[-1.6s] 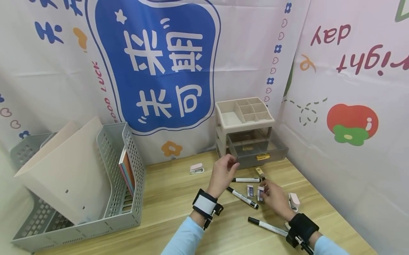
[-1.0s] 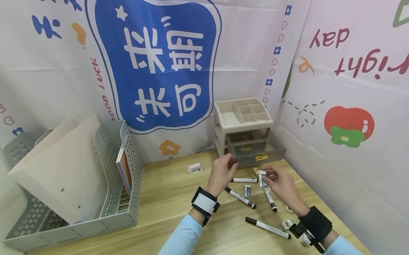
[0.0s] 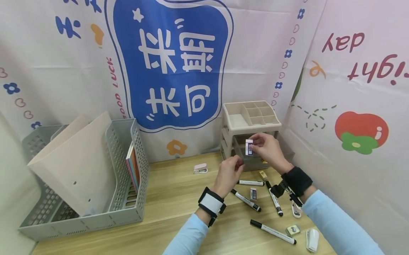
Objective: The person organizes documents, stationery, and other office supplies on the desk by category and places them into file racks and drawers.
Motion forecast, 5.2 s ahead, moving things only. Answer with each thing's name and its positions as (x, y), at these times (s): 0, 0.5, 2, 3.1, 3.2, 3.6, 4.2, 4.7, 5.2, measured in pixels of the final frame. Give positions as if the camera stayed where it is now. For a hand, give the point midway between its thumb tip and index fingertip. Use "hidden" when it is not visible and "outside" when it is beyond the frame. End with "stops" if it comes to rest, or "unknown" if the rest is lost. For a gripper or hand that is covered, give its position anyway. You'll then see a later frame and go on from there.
white eraser with dark blue sleeve: (249, 147) (243, 155) (244, 160) stops
white eraser with dark blue sleeve: (254, 193) (254, 193) (254, 193) (251, 193) (251, 193) (250, 191) (259, 190) (259, 176) (253, 148)
right hand: (245, 144) (238, 152) (244, 162) (247, 191) (247, 191) (245, 192) (250, 185) (251, 171) (247, 145)

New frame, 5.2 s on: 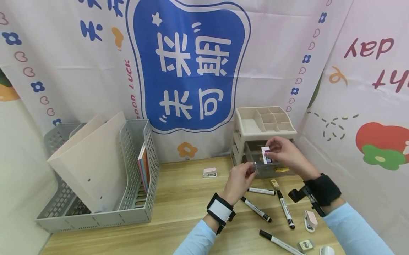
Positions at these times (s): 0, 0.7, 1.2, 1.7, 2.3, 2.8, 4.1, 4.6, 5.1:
white eraser with dark blue sleeve: (267, 155) (261, 162) (259, 166) stops
pale yellow eraser with printed wrapper: (305, 245) (305, 245) (305, 245) (305, 245) (305, 245) (307, 243) (298, 206) (296, 204) (296, 196)
right hand: (260, 151) (255, 161) (255, 161) (261, 152) (299, 201) (304, 244) (288, 205) (289, 201) (284, 189)

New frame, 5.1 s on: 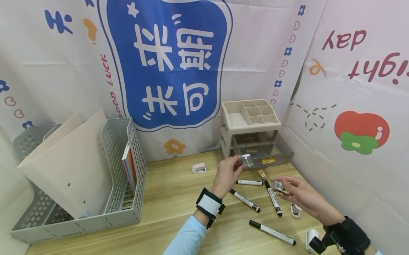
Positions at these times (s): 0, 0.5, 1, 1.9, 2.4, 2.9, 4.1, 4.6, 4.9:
pale yellow eraser with printed wrapper: (281, 187) (275, 177) (262, 146) (239, 150) stops
right hand: (270, 180) (266, 174) (252, 142) (235, 146) (234, 146) (255, 149) (261, 172) (256, 174) (258, 169)

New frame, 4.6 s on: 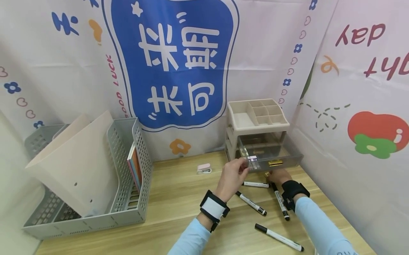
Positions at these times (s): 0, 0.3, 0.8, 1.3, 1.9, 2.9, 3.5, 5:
small yellow eraser: (268, 175) (270, 173) (278, 178) (281, 190) (278, 187) (254, 146) (249, 150) (249, 150)
left hand: (243, 168) (243, 168) (243, 167) (243, 167) (243, 167) (243, 168) (243, 168) (233, 130)
right hand: (263, 176) (265, 171) (269, 176) (274, 182) (269, 178) (246, 142) (243, 149) (272, 158)

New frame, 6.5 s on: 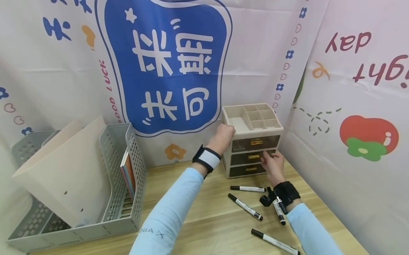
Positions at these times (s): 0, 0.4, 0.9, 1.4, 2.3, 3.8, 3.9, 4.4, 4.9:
middle translucent drawer with gold handle: (253, 157) (251, 157) (253, 163) (260, 171) stops
white marker with black cap: (277, 206) (277, 206) (277, 206) (277, 206) (277, 206) (273, 207) (270, 202) (252, 179) (242, 167)
left hand: (226, 135) (226, 135) (226, 134) (225, 134) (222, 145) (235, 183) stops
right hand: (261, 152) (251, 155) (255, 163) (263, 177) (273, 191) (266, 207) (263, 201) (245, 177) (234, 166)

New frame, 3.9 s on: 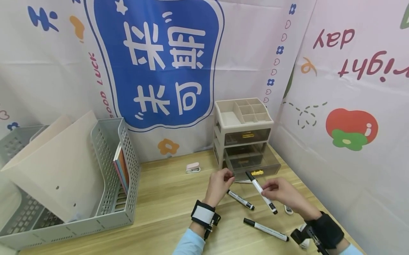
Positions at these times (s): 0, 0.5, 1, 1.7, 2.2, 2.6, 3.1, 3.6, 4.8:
white marker with black cap: (261, 193) (244, 171) (234, 161) (229, 164) stops
white marker with black cap: (266, 229) (266, 229) (266, 229) (266, 229) (266, 229) (266, 229) (265, 229) (267, 230) (250, 171)
right hand: (255, 192) (237, 170) (227, 160) (230, 166) (238, 168) (254, 201) (260, 230) (261, 230) (244, 170)

